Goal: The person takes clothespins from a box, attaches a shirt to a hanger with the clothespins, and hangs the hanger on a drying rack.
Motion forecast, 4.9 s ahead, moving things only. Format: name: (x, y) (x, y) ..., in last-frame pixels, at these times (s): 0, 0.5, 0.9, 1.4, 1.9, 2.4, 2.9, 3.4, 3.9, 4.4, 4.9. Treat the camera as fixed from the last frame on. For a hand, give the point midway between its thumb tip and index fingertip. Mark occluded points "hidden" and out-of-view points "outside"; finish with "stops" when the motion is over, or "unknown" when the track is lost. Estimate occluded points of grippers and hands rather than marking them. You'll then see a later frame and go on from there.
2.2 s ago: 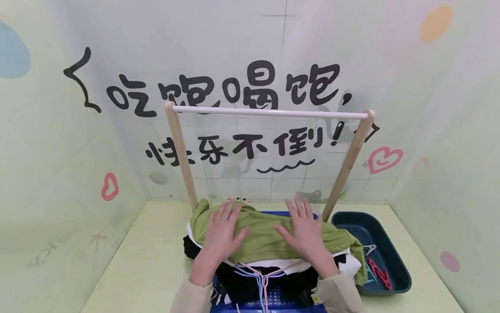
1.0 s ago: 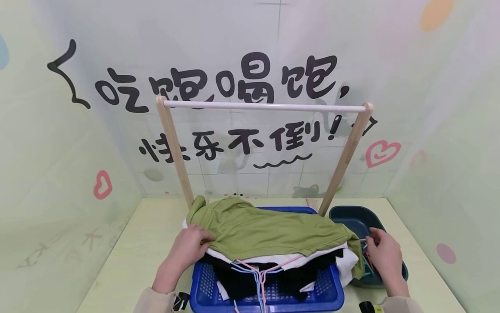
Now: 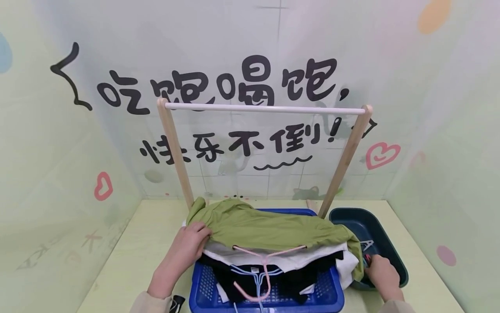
teal clothespin: hidden hidden (369, 263) (374, 248) (342, 228) (281, 219) (229, 216) (226, 216) (222, 216) (219, 215) (223, 210)
left hand: (203, 235) (204, 228) (204, 225) stops
right hand: (360, 268) (362, 271) (367, 268) (370, 248) (341, 228) (281, 217) (236, 208) (218, 211) (207, 214) (217, 207) (234, 215)

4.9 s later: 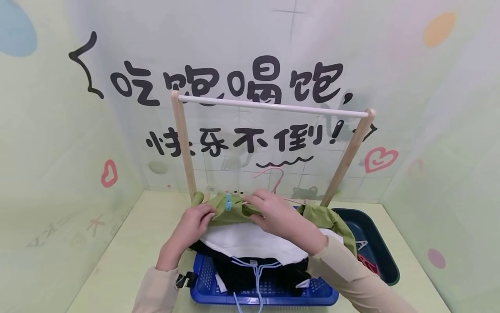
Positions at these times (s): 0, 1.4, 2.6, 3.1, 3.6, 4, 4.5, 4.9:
teal clothespin: hidden hidden hidden hidden hidden (367, 240) (341, 206) (319, 202)
right hand: (239, 207) (356, 263) unknown

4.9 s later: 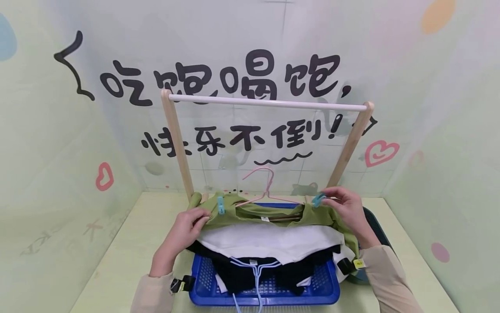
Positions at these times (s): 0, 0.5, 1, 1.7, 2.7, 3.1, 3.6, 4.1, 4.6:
green T-shirt on pink hanger: (271, 219) (271, 218) (271, 219) (272, 219) (302, 194) (302, 192) (302, 196) (306, 195) (307, 194)
teal clothespin: (221, 205) (220, 204) (220, 205) (219, 206) (267, 130) (266, 135) (266, 140) (270, 140) (271, 137)
teal clothespin: (318, 200) (317, 204) (317, 204) (321, 204) (374, 173) (369, 176) (364, 181) stops
left hand: (204, 218) (203, 217) (203, 218) (204, 217) (244, 144) (245, 149) (247, 152) (252, 149) (252, 147)
right hand: (315, 197) (312, 199) (312, 201) (323, 209) (373, 183) (369, 186) (366, 191) stops

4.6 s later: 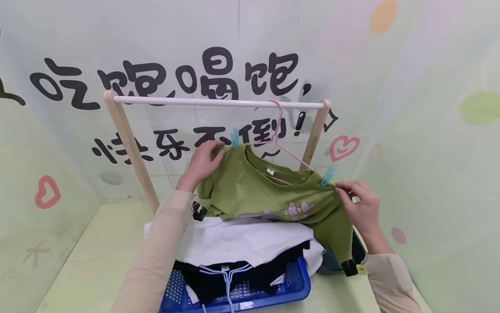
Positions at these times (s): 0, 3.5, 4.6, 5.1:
white T-shirt on blue hanger: (246, 242) (236, 227) (236, 223) (236, 221)
grey clothespin: hidden hidden (342, 228) (295, 223)
left hand: (217, 148) (163, 231) (163, 227) (164, 226)

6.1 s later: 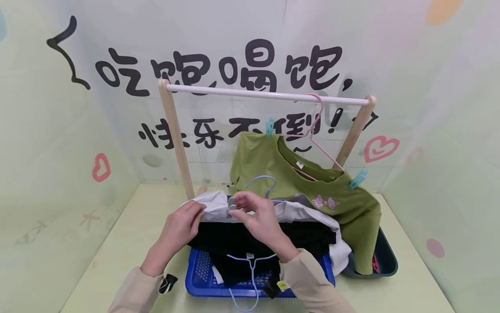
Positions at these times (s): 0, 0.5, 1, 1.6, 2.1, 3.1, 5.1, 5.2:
grey clothespin: (232, 204) (213, 201) (210, 203) stops
right hand: (225, 207) (206, 202) (204, 205) (229, 219) (294, 236) (373, 249) unknown

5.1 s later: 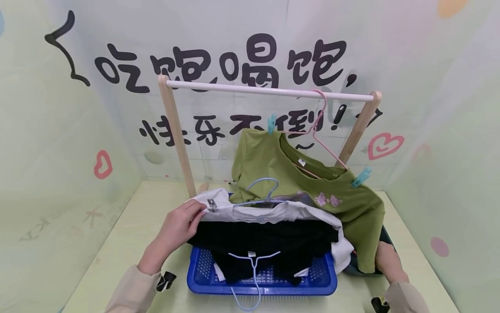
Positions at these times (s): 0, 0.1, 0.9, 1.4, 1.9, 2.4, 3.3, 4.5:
grey clothespin: (212, 204) (212, 204) (212, 204) (212, 205) (212, 205) (212, 206) (211, 209) (210, 183)
red clothespin: hidden hidden (396, 234) (390, 229) (330, 210) (312, 205) (308, 207) (320, 196)
left hand: (199, 212) (199, 212) (199, 212) (198, 212) (198, 212) (198, 213) (198, 215) (198, 191)

